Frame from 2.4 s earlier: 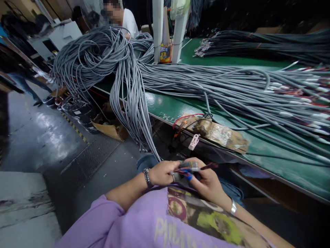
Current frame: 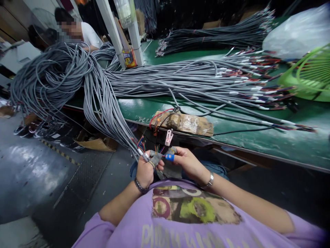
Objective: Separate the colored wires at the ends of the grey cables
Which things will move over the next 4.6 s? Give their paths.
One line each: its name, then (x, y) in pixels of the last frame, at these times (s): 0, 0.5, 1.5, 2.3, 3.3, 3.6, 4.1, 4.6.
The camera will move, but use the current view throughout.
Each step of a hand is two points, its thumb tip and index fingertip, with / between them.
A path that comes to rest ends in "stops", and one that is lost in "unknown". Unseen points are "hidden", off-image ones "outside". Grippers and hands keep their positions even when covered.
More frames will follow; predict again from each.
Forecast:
grey cables with colored wire ends: (145, 157) (148, 158) (152, 151) (153, 152) (152, 152) (153, 152) (150, 156) (149, 157)
left hand: (161, 153)/(159, 159) (166, 157)/(161, 164) (172, 153)/(165, 159) (173, 155)/(166, 161) (170, 151)/(167, 158) (172, 151)/(167, 159) (167, 154)/(163, 162) (166, 155)/(163, 163)
right hand: (165, 156)/(169, 159) (168, 153)/(167, 153) (174, 133)/(171, 141) (177, 128)/(165, 137) (172, 129)/(167, 137) (173, 129)/(166, 137) (169, 147)/(165, 149) (164, 153)/(167, 154)

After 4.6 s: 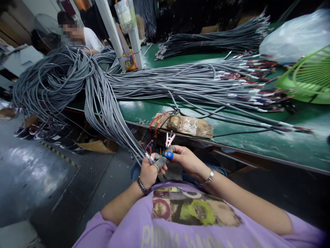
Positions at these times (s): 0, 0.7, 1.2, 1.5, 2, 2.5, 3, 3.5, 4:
left hand: (166, 157)/(163, 164) (169, 152)/(167, 159) (170, 153)/(167, 161) (166, 154)/(164, 161) (167, 150)/(166, 157) (168, 153)/(166, 160) (168, 156)/(166, 164) (169, 158)/(167, 165) (170, 153)/(168, 160)
right hand: (164, 155)/(167, 156) (175, 133)/(167, 141) (177, 131)/(168, 139) (172, 132)/(166, 139) (173, 132)/(164, 139) (175, 130)/(166, 139) (168, 154)/(168, 155) (171, 153)/(169, 154) (173, 135)/(166, 144)

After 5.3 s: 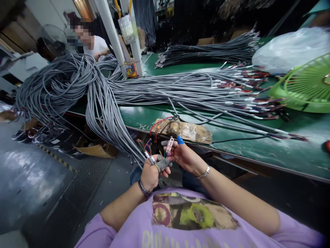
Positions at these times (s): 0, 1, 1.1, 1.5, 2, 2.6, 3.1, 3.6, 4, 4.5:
grey cables with colored wire ends: (151, 159) (151, 163) (151, 162) (153, 160) (152, 164) (152, 161) (153, 159) (151, 166) stops

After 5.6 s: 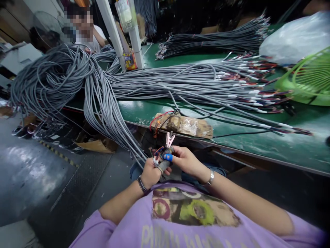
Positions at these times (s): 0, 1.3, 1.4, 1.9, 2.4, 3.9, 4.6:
left hand: (173, 162)/(169, 169) (168, 152)/(170, 159) (168, 152)/(169, 159) (168, 154)/(169, 161) (166, 154)/(168, 157) (167, 153)/(168, 157) (168, 158)/(166, 162)
right hand: (163, 157)/(166, 160) (173, 133)/(166, 143) (172, 131)/(166, 140) (177, 130)/(166, 141) (172, 134)/(166, 140) (170, 133)/(167, 137) (175, 140)/(168, 149)

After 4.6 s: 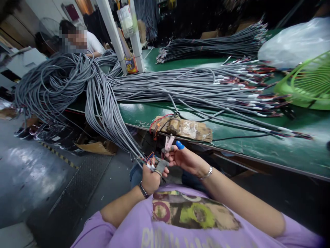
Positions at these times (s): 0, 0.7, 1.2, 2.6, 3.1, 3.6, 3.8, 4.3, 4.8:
grey cables with colored wire ends: (150, 166) (150, 163) (149, 164) (148, 163) (151, 160) (148, 163) (144, 163) (137, 164) (147, 162)
left hand: (167, 160)/(166, 165) (166, 159)/(165, 165) (165, 160)/(165, 165) (164, 158)/(166, 162) (167, 154)/(166, 159) (163, 158)/(165, 161) (156, 156)/(165, 161) (146, 155)/(153, 160) (161, 157)/(162, 159)
right hand: (175, 143)/(167, 152) (169, 157)/(169, 159) (164, 157)/(169, 159) (172, 137)/(166, 142) (171, 136)/(166, 141) (178, 138)/(175, 146) (179, 143)/(176, 149) (193, 161)/(196, 169) (196, 161)/(196, 168)

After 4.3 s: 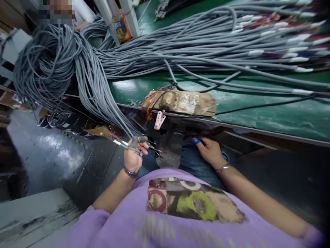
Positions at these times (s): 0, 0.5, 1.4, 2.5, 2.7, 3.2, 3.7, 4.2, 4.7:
grey cables with colored wire ends: (126, 145) (137, 142) (140, 145) (128, 146) (128, 143) (145, 144) (147, 148) (132, 140) (143, 143)
left hand: (135, 135)/(144, 140) (152, 137)/(155, 139) (156, 146)/(155, 150) (114, 148)/(137, 155) (136, 140)/(145, 133) (157, 143)/(155, 147) (162, 151)/(158, 152) (147, 137)/(148, 144) (158, 143)/(156, 152)
right hand: (193, 139)/(196, 147) (196, 139)/(197, 146) (156, 149)/(156, 148) (158, 147)/(164, 151) (149, 145)/(157, 154) (175, 122)/(179, 128) (148, 145)/(155, 145) (152, 140)/(160, 145) (151, 140)/(154, 140)

